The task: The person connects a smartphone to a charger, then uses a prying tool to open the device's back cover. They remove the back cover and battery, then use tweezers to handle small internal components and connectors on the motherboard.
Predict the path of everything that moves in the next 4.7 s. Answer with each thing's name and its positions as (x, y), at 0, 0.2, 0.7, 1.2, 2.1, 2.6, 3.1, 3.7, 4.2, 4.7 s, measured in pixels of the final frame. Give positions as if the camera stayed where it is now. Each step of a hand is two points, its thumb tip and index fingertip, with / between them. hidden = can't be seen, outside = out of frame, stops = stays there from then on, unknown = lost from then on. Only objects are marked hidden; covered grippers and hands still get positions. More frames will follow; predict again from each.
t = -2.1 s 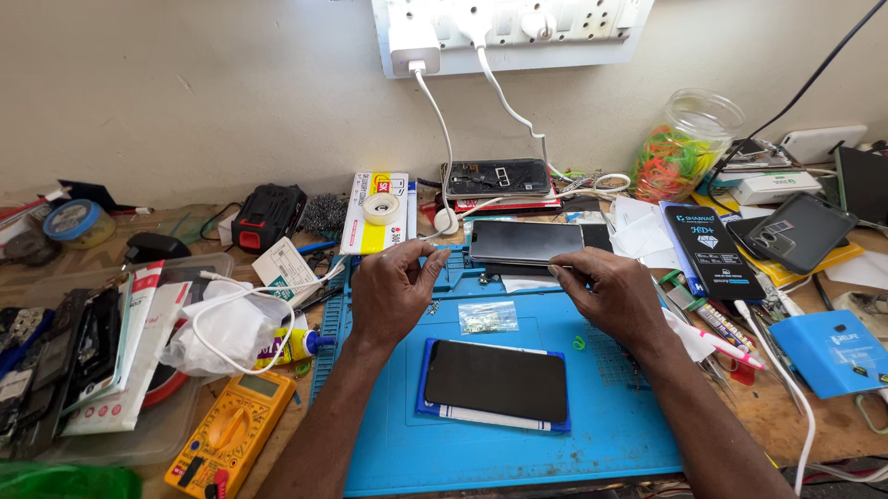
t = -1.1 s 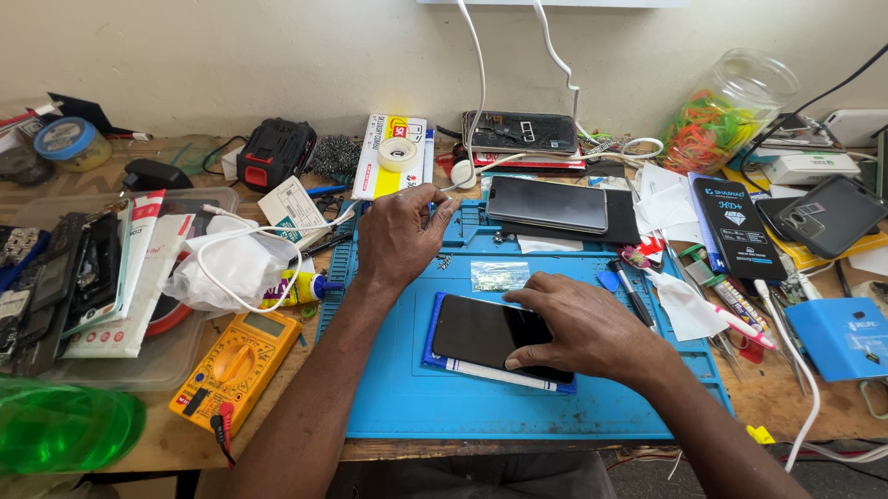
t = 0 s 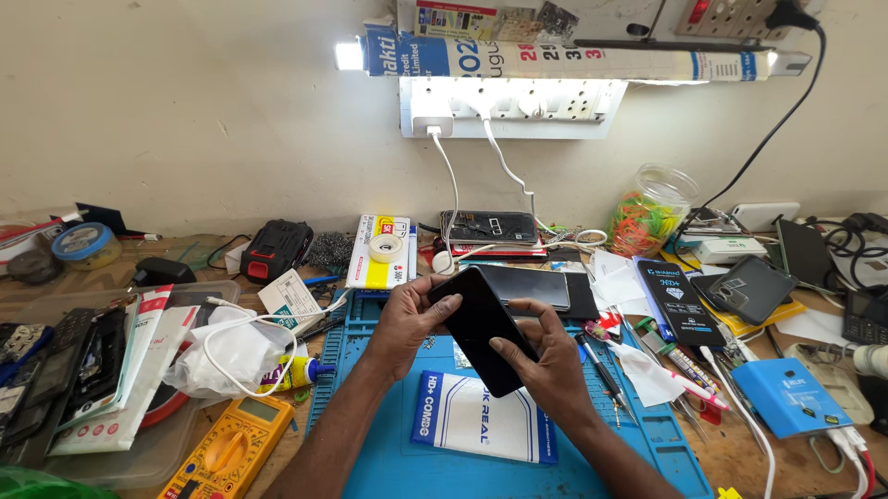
black smartphone: (483, 330) (482, 332) (484, 333) (479, 347) (478, 344) (479, 346) (491, 320) (472, 301) (471, 302) (480, 300)
left hand: (458, 298)/(463, 286) (457, 297)/(463, 287) (433, 278)/(460, 286) (447, 291)/(469, 294) (446, 287)/(467, 296) (449, 289)/(469, 295) (454, 296)/(507, 308) (437, 283)/(495, 283) (455, 290)/(482, 272) (464, 293)/(491, 269)
right hand: (494, 344)/(509, 307) (497, 344)/(502, 310) (501, 335)/(517, 292) (517, 334)/(492, 319) (474, 392)/(516, 282) (515, 351)/(502, 331) (517, 364)/(510, 330) (855, 457)/(837, 453) outside outside/(701, 498)

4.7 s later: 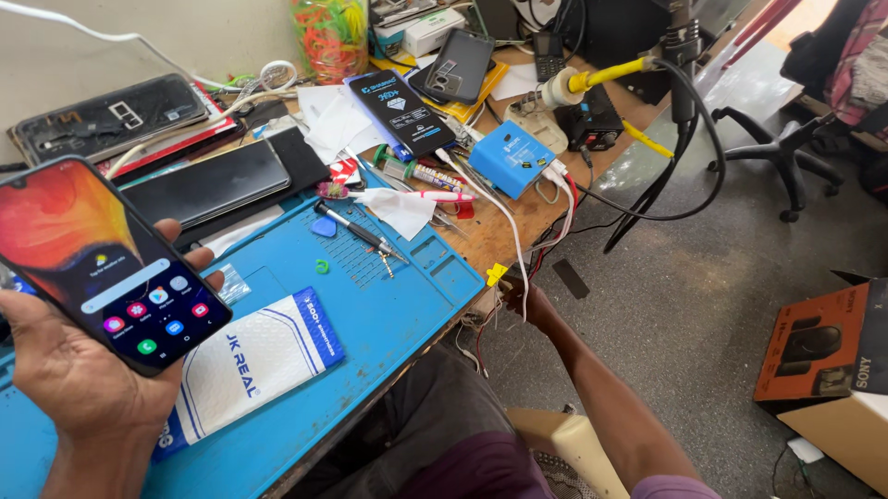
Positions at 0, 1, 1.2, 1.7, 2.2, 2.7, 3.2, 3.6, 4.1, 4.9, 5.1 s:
black smartphone: (108, 265) (336, 349) (300, 328) (123, 262) (116, 271) (72, 271) (41, 285) (22, 291) (28, 296) (33, 282) (42, 284)
white multi-connector charging cable: hidden (446, 238) (377, 162) (345, 304) (295, 246) (385, 329) (258, 367) (261, 371) (258, 371) (260, 358) (262, 362)
left hand: outside/(102, 207) (208, 339)/(360, 282) (170, 324)/(333, 275) outside/(157, 221) outside/(139, 230) outside/(86, 225) outside/(41, 236) outside/(10, 242) outside/(8, 244) outside/(38, 235) outside/(48, 237)
right hand: (505, 297)/(498, 275) (532, 224)/(505, 210) (372, 171)/(336, 176) (366, 358)/(341, 324) (279, 185)/(253, 114) (184, 175)/(152, 118) (196, 332)/(195, 334) (199, 342)/(194, 335) (201, 348)/(207, 333) (207, 349)/(214, 363) (204, 349)/(214, 361)

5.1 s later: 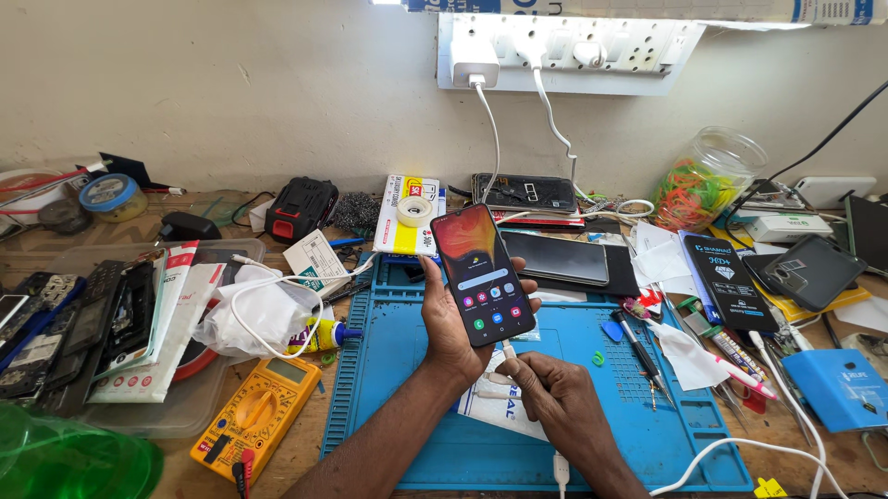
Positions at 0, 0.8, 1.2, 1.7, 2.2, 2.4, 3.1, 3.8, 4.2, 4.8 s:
black smartphone: (483, 274) (496, 274) (496, 272) (514, 289) (511, 290) (507, 290) (505, 286) (507, 290) (516, 298) (514, 296)
white multi-connector charging cable: (534, 405) (530, 409) (524, 426) (512, 427) (509, 423) (507, 420) (507, 414) (507, 413) (510, 402) (509, 426)
left hand: (417, 260)/(498, 251) (441, 257)/(530, 267) (443, 252)/(524, 258) (469, 261)/(548, 276) (469, 264)/(538, 271) (466, 264)/(535, 270) (464, 262)/(528, 274) (465, 263)/(533, 279) (476, 268)/(543, 281) (475, 267)/(534, 283)
right hand: (509, 366)/(500, 378) (504, 395)/(503, 384) (545, 413)/(548, 373) (587, 429)/(583, 400) (582, 271)/(575, 247) (582, 294)/(569, 269) (567, 313)/(550, 285) (571, 314)/(551, 286) (581, 297)/(575, 251) (558, 318)/(546, 290)

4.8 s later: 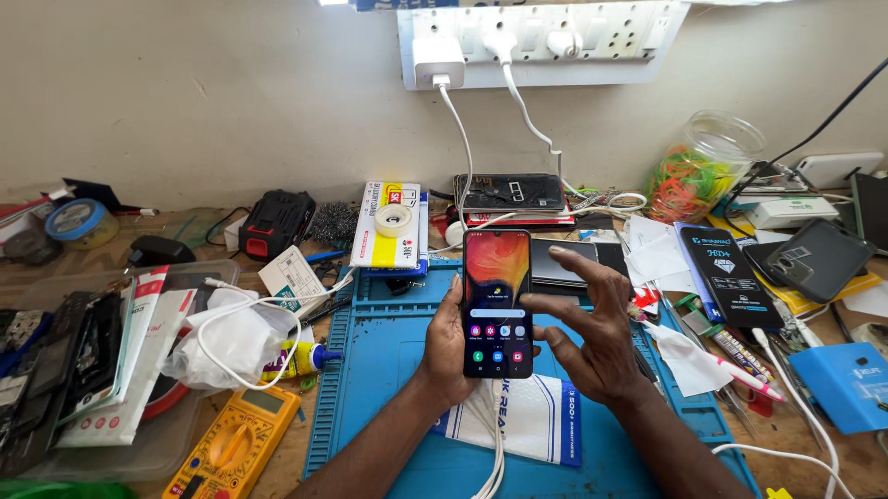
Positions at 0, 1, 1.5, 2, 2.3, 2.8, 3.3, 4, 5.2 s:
black smartphone: (497, 304) (485, 301) (485, 302) (480, 304) (483, 303) (484, 302) (484, 302) (488, 303) (465, 293)
white multi-connector charging cable: (497, 442) (499, 430) (498, 434) (496, 436) (494, 436) (494, 439) (491, 441) (493, 439) (517, 493)
left hand: (454, 276)/(517, 289) (437, 274)/(512, 277) (429, 277)/(514, 274) (419, 282)/(509, 284) (411, 282)/(510, 280) (412, 280)/(508, 273) (414, 281)/(505, 274) (420, 276)/(515, 277) (399, 270)/(478, 248)
right hand: (541, 327)/(527, 298) (563, 302)/(556, 262) (561, 302)/(554, 264) (559, 302)/(553, 264) (556, 307)/(549, 269) (549, 325)/(535, 291) (540, 356)/(512, 323) (549, 315)/(542, 263) (503, 480)/(513, 487)

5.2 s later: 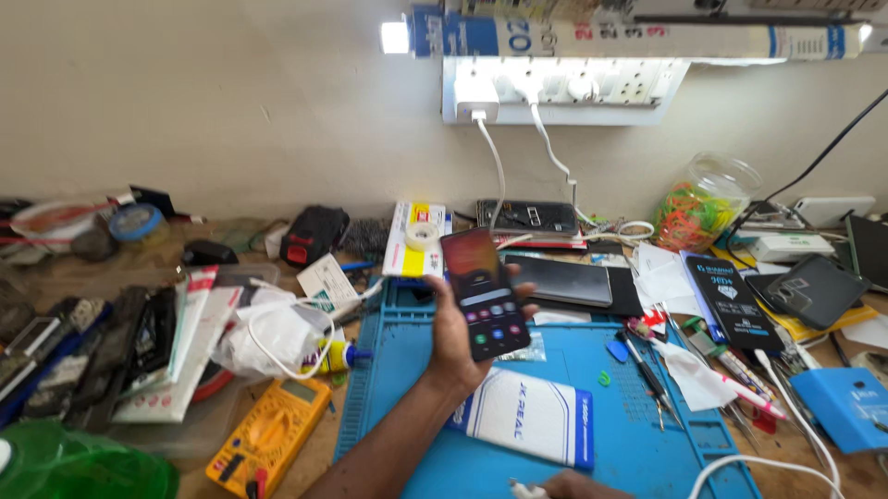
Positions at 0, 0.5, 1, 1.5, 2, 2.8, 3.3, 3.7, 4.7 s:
black smartphone: (484, 294) (508, 306) (507, 308) (511, 309) (511, 310) (506, 307) (494, 321) (503, 328) (499, 330)
left hand: (425, 270)/(497, 254) (451, 279)/(536, 277) (448, 285)/(533, 286) (468, 283)/(525, 284) (465, 283)/(517, 285) (469, 276)/(493, 267) (498, 290)/(473, 257) (512, 299)/(484, 254) (457, 278)/(505, 256)

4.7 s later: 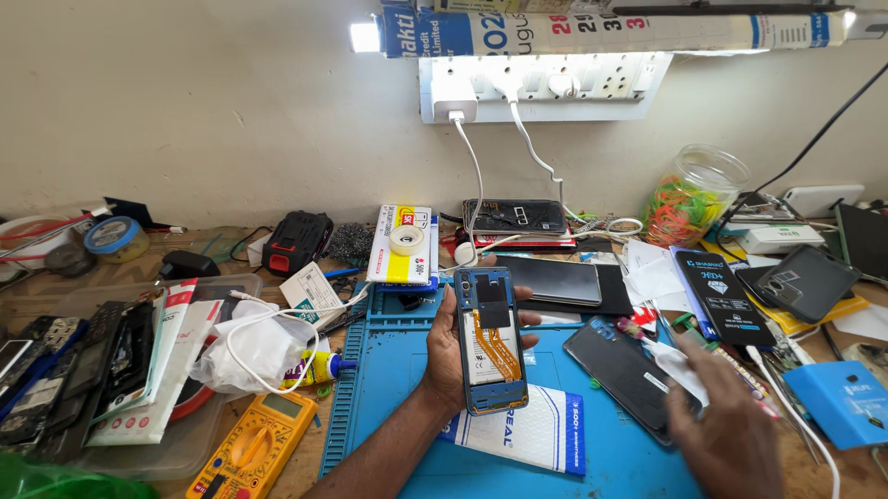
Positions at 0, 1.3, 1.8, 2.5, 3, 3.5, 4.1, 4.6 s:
black smartphone: (490, 340) (512, 338) (454, 314) (455, 312) (489, 351) stops
dark phone back cover: (627, 378) (627, 378) (611, 395) (572, 400) stops
blue pry pick: (607, 351) (607, 351) (607, 351) (607, 351) (611, 343) (548, 383) (548, 392) (546, 393)
left hand: (445, 287)/(494, 262) (487, 305)/(487, 290) (430, 284)/(429, 266) (433, 282)/(432, 267) (477, 295)/(466, 288) (482, 297)/(465, 290) (492, 303)/(459, 291) (496, 306)/(458, 291)
right hand: (663, 388)/(666, 340) (592, 417)/(609, 369) (642, 434)/(665, 375) (620, 392)/(617, 372) (621, 336)/(618, 340) (558, 406)/(557, 382) (550, 400)/(555, 377) (548, 401)/(550, 378)

